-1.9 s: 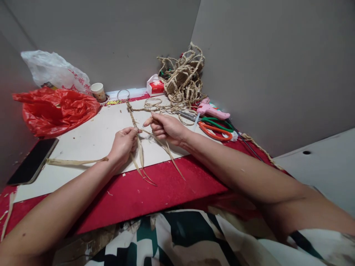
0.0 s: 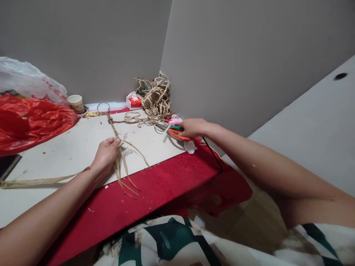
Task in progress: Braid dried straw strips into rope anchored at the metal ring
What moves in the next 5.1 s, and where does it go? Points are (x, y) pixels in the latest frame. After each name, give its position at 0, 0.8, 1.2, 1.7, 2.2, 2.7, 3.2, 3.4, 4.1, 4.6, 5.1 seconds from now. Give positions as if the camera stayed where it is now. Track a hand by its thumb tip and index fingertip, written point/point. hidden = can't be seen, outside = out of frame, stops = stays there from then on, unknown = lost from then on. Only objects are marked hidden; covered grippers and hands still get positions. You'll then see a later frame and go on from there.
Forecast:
scissors with orange and green handles: (174, 132) (206, 138) (204, 145) (157, 150) (153, 151) (151, 151) (150, 153) (155, 145) (170, 133) (160, 129) (192, 128)
right hand: (177, 136)/(181, 133) (205, 143)/(213, 143) (198, 153)/(196, 149) (154, 161)/(160, 151) (149, 163)/(155, 151) (148, 161)/(154, 153) (146, 158)/(155, 158) (151, 147)/(160, 150) (167, 137)/(177, 136) (159, 130)/(167, 126) (188, 127)/(197, 126)

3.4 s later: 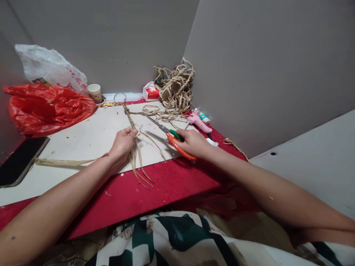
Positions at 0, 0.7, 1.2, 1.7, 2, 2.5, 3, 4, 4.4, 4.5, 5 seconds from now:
scissors with orange and green handles: (173, 137) (190, 127) (179, 122) (217, 122) (214, 136) (199, 135) (188, 127) (193, 128) stops
right hand: (168, 139)/(177, 143) (186, 130)/(197, 130) (178, 122)/(186, 118) (212, 120)/(223, 120) (213, 136)/(223, 133) (198, 135)/(205, 132) (186, 125)/(193, 122) (135, 127)/(138, 127) (144, 118)/(149, 121) (144, 121)/(148, 124) (141, 127)/(144, 129)

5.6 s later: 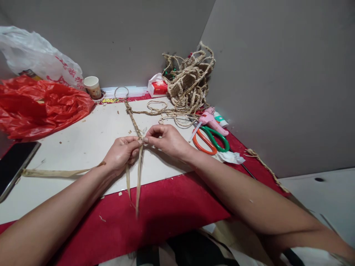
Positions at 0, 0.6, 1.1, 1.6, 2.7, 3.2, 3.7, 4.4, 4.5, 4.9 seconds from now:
left hand: (145, 142)/(143, 147) (144, 142)/(143, 145) (142, 145)/(141, 151) (143, 141)/(140, 148) (144, 148)/(147, 151) (146, 149)/(148, 149) (139, 143)/(137, 136) (142, 144)/(141, 148) (141, 143)/(141, 149) (142, 143)/(137, 149)
right hand: (144, 139)/(147, 141) (143, 138)/(148, 140) (142, 141)/(144, 147) (144, 136)/(145, 141) (137, 140)/(143, 147) (138, 145)/(147, 148) (140, 144)/(143, 147) (139, 145)/(144, 148) (139, 145)/(143, 150) (144, 144)/(148, 151)

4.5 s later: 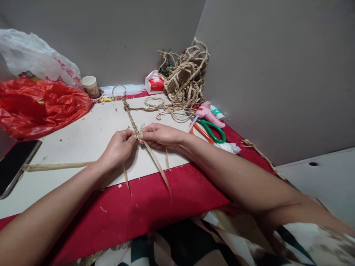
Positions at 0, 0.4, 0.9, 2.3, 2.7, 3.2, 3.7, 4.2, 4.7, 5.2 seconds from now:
left hand: (139, 137)/(139, 143) (140, 137)/(136, 143) (141, 137)/(135, 144) (140, 143)/(142, 147) (141, 146)/(145, 139) (137, 138)/(139, 136) (140, 141)/(139, 147) (141, 139)/(140, 146) (141, 139)/(134, 146) (144, 142)/(137, 147)
right hand: (137, 139)/(142, 143) (142, 138)/(147, 145) (142, 140)/(144, 148) (138, 138)/(143, 145) (136, 140)/(146, 145) (138, 141)/(140, 145) (142, 142)/(144, 149) (143, 142)/(144, 145) (143, 146)/(145, 154) (143, 129)/(149, 139)

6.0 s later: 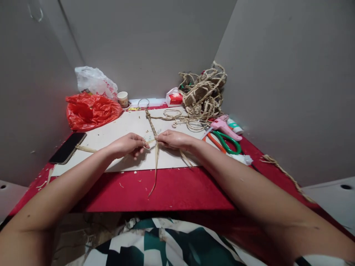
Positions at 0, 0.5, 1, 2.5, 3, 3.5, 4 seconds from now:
wide dried straw strip: (89, 150) (105, 153) (107, 163) (157, 167) (150, 169) (157, 173) (157, 172)
left hand: (150, 145)/(151, 148) (92, 148)/(84, 154) (120, 146)/(113, 142) (152, 144)/(151, 142) (150, 145)/(148, 145) (155, 141)/(151, 145) (154, 139)/(151, 144)

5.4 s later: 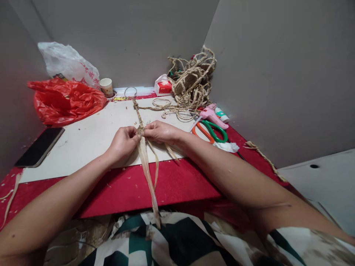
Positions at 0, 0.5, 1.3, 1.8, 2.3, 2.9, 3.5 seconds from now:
wide dried straw strip: (146, 168) (117, 161) (65, 148) stops
thin dried straw strip: hidden (120, 141) (149, 171) (146, 162) (140, 163) (144, 162) (112, 170)
right hand: (139, 135)/(148, 138) (145, 138)/(147, 142) (139, 132)/(150, 136) (141, 131)/(144, 138) (140, 128)/(144, 138) (137, 129)/(148, 136) (137, 128)/(145, 137)

